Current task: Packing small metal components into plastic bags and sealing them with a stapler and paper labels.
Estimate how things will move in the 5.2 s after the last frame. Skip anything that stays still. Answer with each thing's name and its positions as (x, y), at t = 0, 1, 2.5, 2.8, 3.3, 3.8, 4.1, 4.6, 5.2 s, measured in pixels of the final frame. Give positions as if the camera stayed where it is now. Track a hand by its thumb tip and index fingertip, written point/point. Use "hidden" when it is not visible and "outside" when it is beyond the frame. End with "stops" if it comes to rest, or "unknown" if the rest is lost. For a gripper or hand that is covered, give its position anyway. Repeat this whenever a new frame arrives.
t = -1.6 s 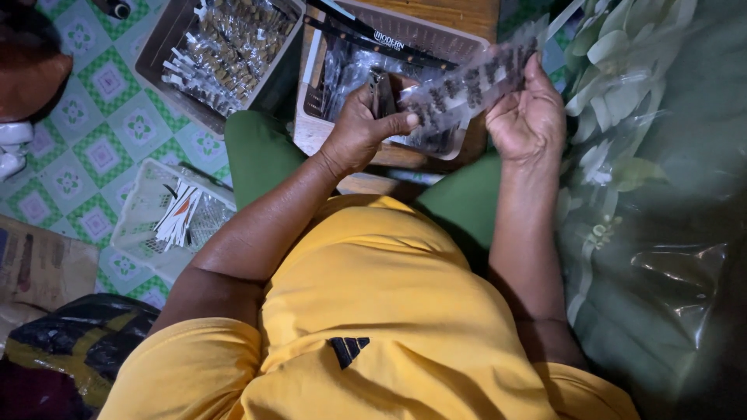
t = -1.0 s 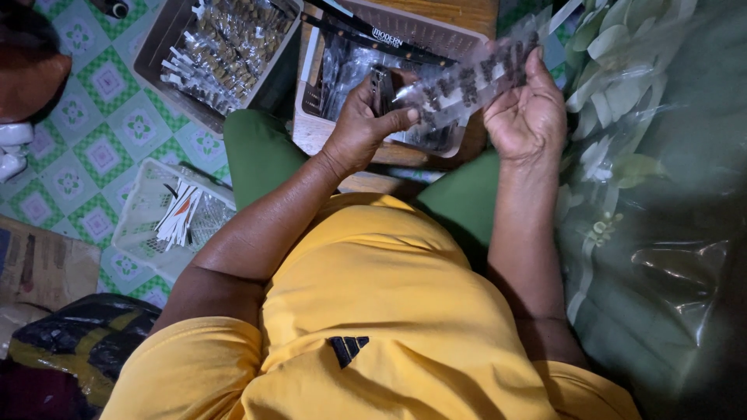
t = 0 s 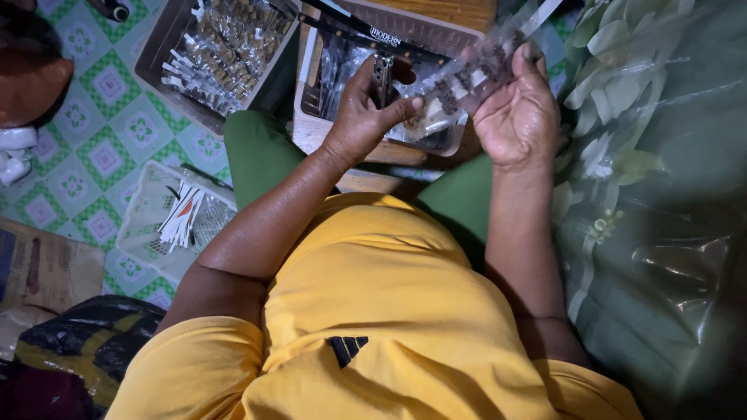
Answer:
metal stapler: (383, 79) (390, 76) (392, 54) (376, 24) (427, 83) (456, 80) (456, 78) (414, 59) (420, 50)
white paper strip with stapled packets: (474, 77) (471, 74) (448, 78) (474, 74) (556, 72) (552, 76) (548, 76) (545, 76) (465, 86)
small clear packet of dark parts: hidden hidden hidden hidden hidden hidden hidden (434, 74) (450, 86)
left hand: (421, 97)/(408, 68) (427, 98)/(414, 65) (437, 80)/(411, 32) (416, 42)/(405, 16) (438, 100)/(433, 85) (464, 96)/(458, 92) (459, 90)/(459, 93) (430, 73)/(425, 71) (443, 76)/(440, 73)
right hand: (525, 50)/(513, 42) (510, 54)/(502, 44) (470, 66)/(474, 65) (497, 63)/(509, 56) (607, 51)/(611, 48) (596, 53)/(602, 51) (592, 51)/(597, 51) (580, 54)/(587, 51) (474, 72)/(483, 52)

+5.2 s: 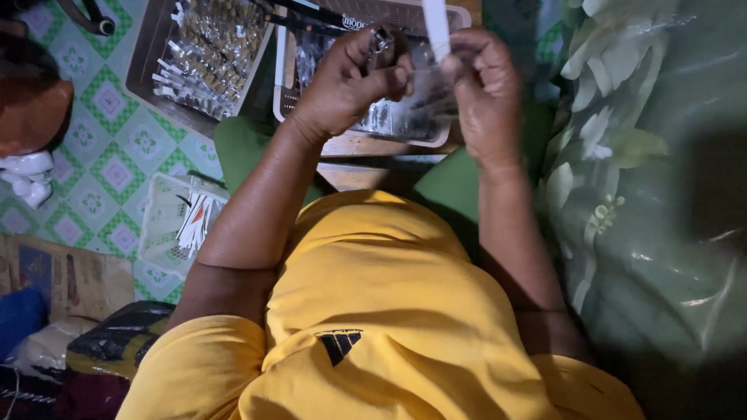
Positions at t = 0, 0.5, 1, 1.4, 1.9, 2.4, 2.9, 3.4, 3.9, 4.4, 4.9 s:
metal stapler: (379, 49) (349, 37) (349, 45) (353, 48) (361, 55) (366, 59) (347, 39) (360, 52) (368, 52) (361, 46) (363, 54)
white paper strip with stapled packets: (437, 79) (420, 84) (417, 80) (416, 73) (413, 75) (420, 78) (420, 77) (408, 71) stops
small clear packet of dark parts: (418, 84) (409, 65) (406, 65) (411, 73) (413, 77) (417, 80) (418, 75) (414, 79) (414, 76) (416, 73) (425, 73)
left hand: (408, 74)/(405, 71) (389, 51)/(382, 53) (386, 51)/(380, 49) (397, 59)/(387, 55) (400, 63)/(389, 75) (411, 74)/(380, 85) (391, 59)/(377, 58) (402, 65)/(394, 73) (403, 59)/(393, 64) (402, 59)/(363, 79) (406, 66)/(366, 86)
right hand: (445, 62)/(451, 40) (441, 73)/(450, 32) (424, 78)/(436, 55) (434, 69)/(433, 68) (434, 75)/(423, 56) (429, 72)/(432, 79) (441, 74)/(423, 67) (419, 88)/(420, 57) (428, 81)/(424, 55) (451, 75)/(430, 47) (414, 81)/(415, 71)

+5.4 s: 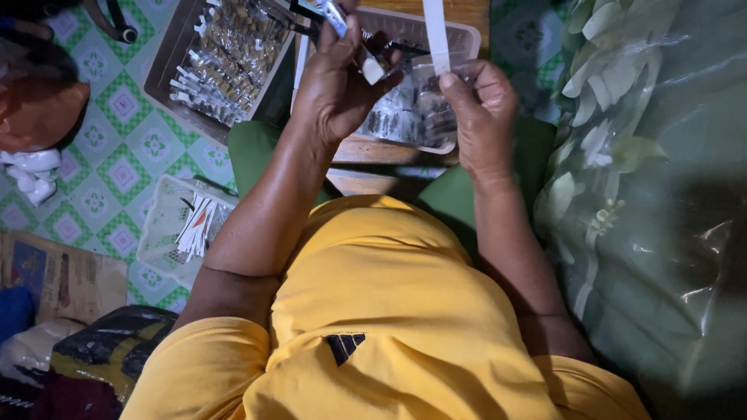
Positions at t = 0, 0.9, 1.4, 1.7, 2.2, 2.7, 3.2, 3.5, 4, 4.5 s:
metal stapler: (353, 42) (372, 29) (380, 32) (369, 23) (372, 28) (375, 31) (379, 43) (378, 45) (377, 47) (397, 36)
white paper strip with stapled packets: (439, 82) (432, 81) (430, 80) (429, 79) (425, 77) (427, 76) (425, 72) (423, 73) (423, 78) (436, 69)
left hand: (354, 23)/(357, 5) (381, 48)/(373, 20) (398, 51)/(388, 23) (380, 40)/(369, 16) (386, 45)/(376, 20) (394, 50)/(385, 25) (397, 60)/(388, 47) (395, 59)/(378, 60) (397, 65)/(382, 49) (425, 53)/(405, 33)
right hand: (445, 78)/(454, 77) (437, 82)/(441, 77) (434, 84)/(437, 78) (434, 81)/(438, 77) (431, 83)/(433, 84) (430, 83)/(433, 83) (428, 86)/(430, 85) (424, 88)/(427, 83) (412, 97)/(440, 55) (431, 83)/(439, 59)

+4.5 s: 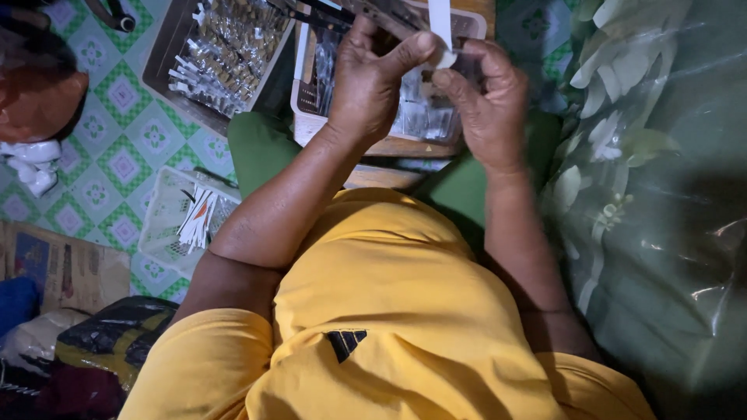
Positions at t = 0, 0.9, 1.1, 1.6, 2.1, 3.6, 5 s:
metal stapler: (403, 23) (411, 80) (437, 85) (437, 80) (416, 71) (407, 23) (404, 36)
white paper strip with stapled packets: (442, 58) (532, 58) (533, 56) (534, 55) (528, 57) (460, 57) (450, 65)
small clear packet of dark parts: (451, 68) (549, 33) (547, 32) (548, 31) (542, 31) hidden hidden
small clear packet of dark parts: hidden hidden hidden hidden hidden (467, 62) (453, 53)
left hand: (431, 41)/(411, 20) (425, 102)/(418, 82) (447, 98)/(440, 99) (447, 103)/(434, 96) (427, 90)/(430, 86) (452, 39)/(435, 42) (437, 43)/(419, 49)
right hand: (437, 73)/(446, 48) (566, 26)/(575, 22) (568, 27)/(580, 18) (569, 29)/(575, 24) (564, 26)/(570, 25) (464, 72)/(456, 54) (463, 64)/(456, 69)

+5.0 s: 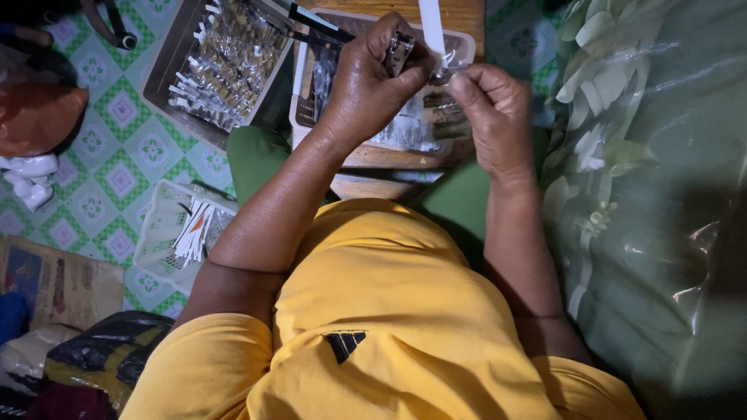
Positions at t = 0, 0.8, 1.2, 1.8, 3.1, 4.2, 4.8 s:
metal stapler: (398, 52) (392, 48) (350, 33) (363, 19) (388, 37) (396, 62) (436, 96)
white paper strip with stapled packets: (441, 79) (442, 85) (443, 83) (439, 82) (426, 78) (508, 64) (515, 68)
small clear packet of dark parts: (444, 69) (438, 80) (438, 79) (435, 80) (438, 78) (510, 51) (516, 49)
left hand: (429, 59)/(412, 65) (431, 53)/(423, 55) (340, 15)/(335, 11) (360, 30)/outside (416, 51)/(391, 53) (410, 98)/(408, 69) (436, 111)/(429, 108)
right hand: (454, 78)/(447, 84) (449, 83)/(449, 80) (453, 81)/(453, 77) (448, 81)/(449, 80) (424, 91)/(440, 59) (525, 50)/(536, 43) (532, 48)/(544, 42)

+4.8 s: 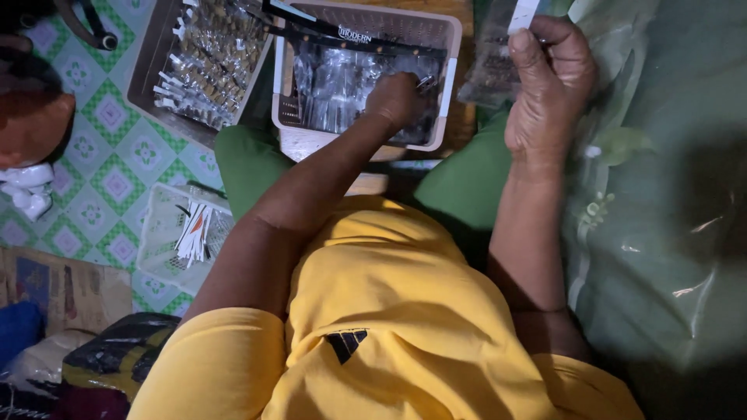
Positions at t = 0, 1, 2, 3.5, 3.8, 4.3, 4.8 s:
metal stapler: (424, 84) (365, 51) (375, 41) (313, 29) (323, 12) (342, 25) (360, 30)
white paper strip with stapled packets: (500, 56) (476, 63) (426, 81) (422, 83) (422, 83) (425, 82) (416, 80)
small clear packet of dark parts: (500, 35) (474, 48) hidden hidden hidden hidden hidden
small clear packet of dark parts: hidden (410, 74) (429, 70) (416, 76) (414, 75) (421, 74) (423, 74)
left hand: (425, 100)/(417, 97) (393, 70)/(387, 74) (418, 64)/(382, 70) (306, 7)/outside (318, 16)/outside (372, 60)/(352, 3) (388, 57)/(372, 44)
right hand: (516, 34)/(530, 26) (490, 40)/(496, 30) (452, 82)/(439, 89) (428, 83)/(432, 83) (426, 82)/(434, 84) (429, 73)/(435, 81) (420, 81)/(425, 82)

